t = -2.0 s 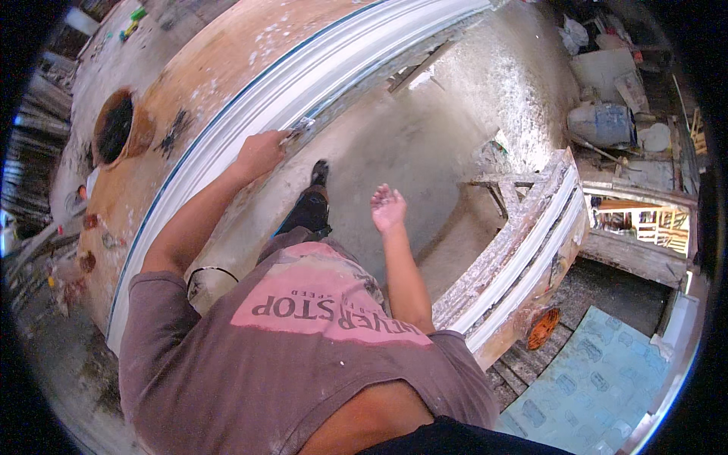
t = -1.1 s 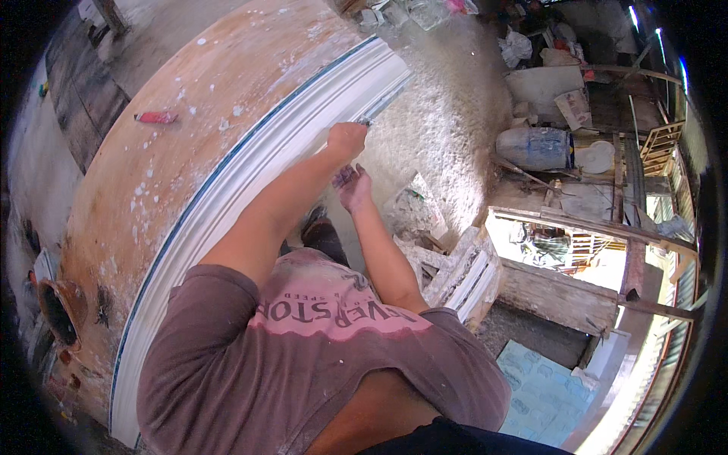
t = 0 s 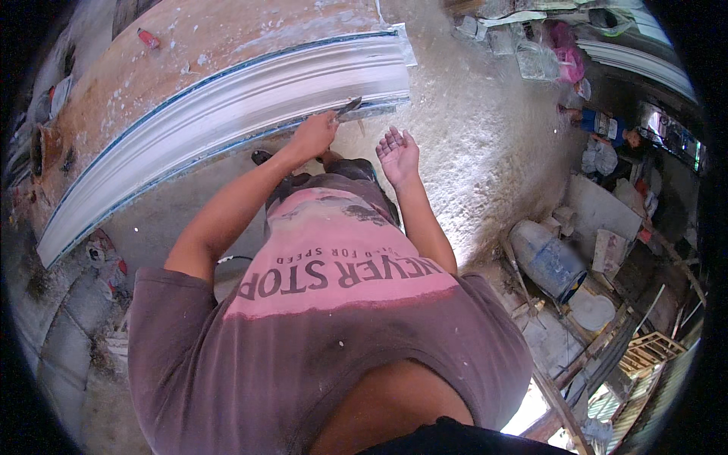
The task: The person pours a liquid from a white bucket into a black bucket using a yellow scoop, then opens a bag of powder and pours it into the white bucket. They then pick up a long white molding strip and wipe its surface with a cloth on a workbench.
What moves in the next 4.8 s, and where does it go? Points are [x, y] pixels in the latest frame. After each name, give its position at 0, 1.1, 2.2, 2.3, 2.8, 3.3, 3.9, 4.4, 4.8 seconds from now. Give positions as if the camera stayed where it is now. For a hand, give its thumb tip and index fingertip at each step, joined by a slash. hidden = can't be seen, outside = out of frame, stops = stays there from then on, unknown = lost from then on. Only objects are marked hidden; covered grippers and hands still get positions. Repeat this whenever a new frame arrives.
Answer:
dark-bristled paintbrush: [346, 109] [399, 38] [253, 58] [220, 72] [271, 54] [231, 66] [295, 94] [366, 110] [234, 148]
left hand: [348, 120]/[343, 116] [232, 247]/[235, 241] [244, 247]/[247, 244] [245, 247]/[246, 243] [222, 242]/[224, 237] [202, 238]/[202, 234] [250, 240]/[252, 234] [236, 236]/[235, 232] [247, 234]/[249, 231]
right hand: [405, 132]/[392, 129] [413, 50]/[412, 42] [267, 62]/[268, 53] [240, 74]/[241, 64] [281, 59]/[283, 48] [239, 74]/[246, 62] [315, 97]/[305, 89] [384, 110]/[368, 108] [256, 143]/[246, 140]

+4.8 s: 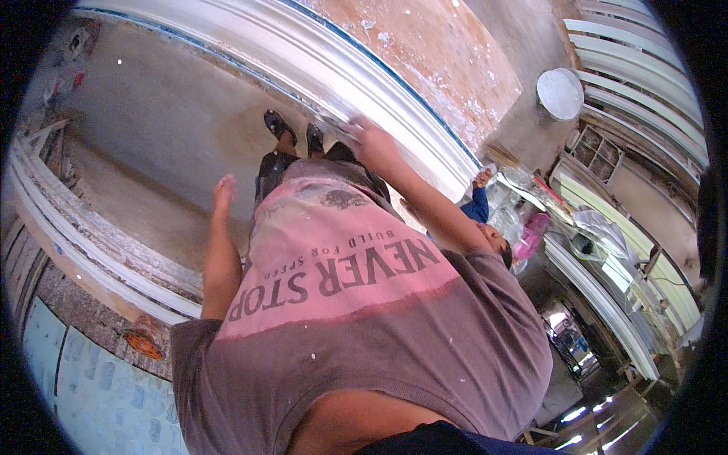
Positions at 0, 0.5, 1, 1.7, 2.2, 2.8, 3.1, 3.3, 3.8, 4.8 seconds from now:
dark-bristled paintbrush: [336, 124] [351, 132] [324, 113] [236, 62] [220, 64] [369, 169] [341, 153] [336, 148] [431, 207] [294, 98]
left hand: [228, 178]/[229, 175] [251, 115]/[264, 114] [233, 89]/[246, 83] [180, 56]/[191, 48] [162, 57]/[170, 49] [157, 76]/[167, 68] [178, 58]/[187, 52] [179, 56]/[189, 50] [172, 58]/[184, 50] [170, 79]/[180, 69]
right hand: [358, 143]/[350, 130] [359, 148]/[360, 136] [327, 126]/[331, 114] [238, 75]/[245, 66] [235, 75]/[231, 63] [353, 181]/[367, 173] [348, 147]/[366, 157] [351, 140]/[371, 154] [436, 201]/[439, 201] [309, 117]/[305, 104]

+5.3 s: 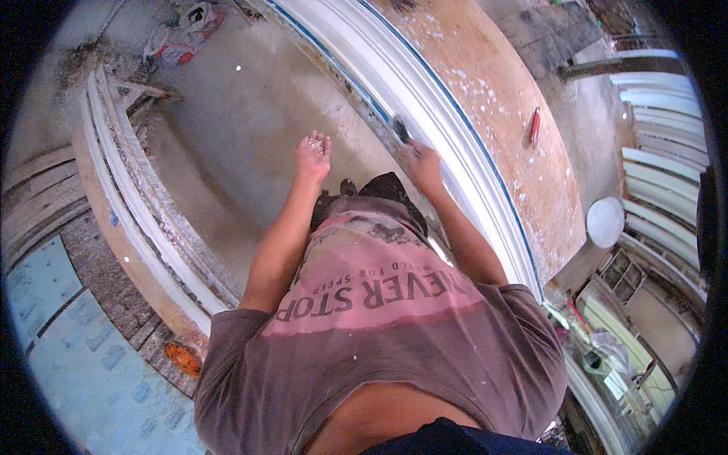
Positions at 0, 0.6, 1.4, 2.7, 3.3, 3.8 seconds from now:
dark-bristled paintbrush: [403, 133] [371, 90] outside outside outside outside
left hand: [307, 135]/[318, 128] [307, 73]/[319, 70] [203, 31]/[206, 30] outside outside outside
right hand: [405, 147]/[407, 143] [387, 122]/[392, 122] outside outside outside outside

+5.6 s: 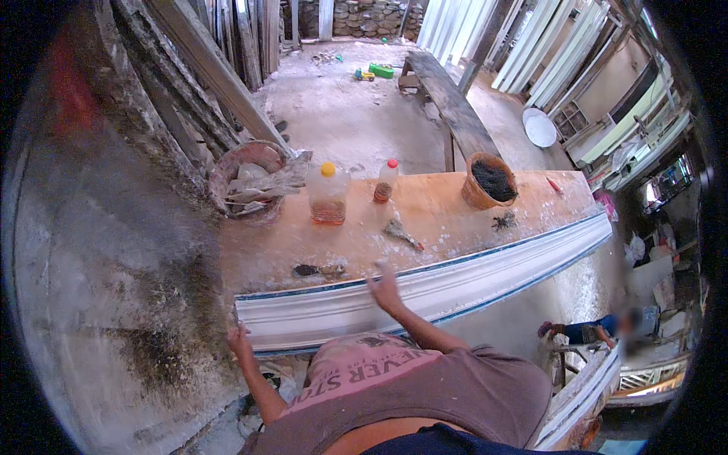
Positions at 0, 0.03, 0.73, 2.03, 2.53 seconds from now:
pale plaster-crusted paintbrush: [402, 233] [402, 233] [402, 233] [411, 181] [436, 149]
left hand: [240, 327]/[244, 331] [242, 327]/[245, 331] [244, 321]/[244, 322] [237, 340]/[229, 336] [229, 358]/[207, 363]
right hand: [370, 279]/[378, 266] [353, 281]/[358, 266] [316, 313]/[307, 293] [419, 189]/[422, 192] [424, 164]/[430, 151]

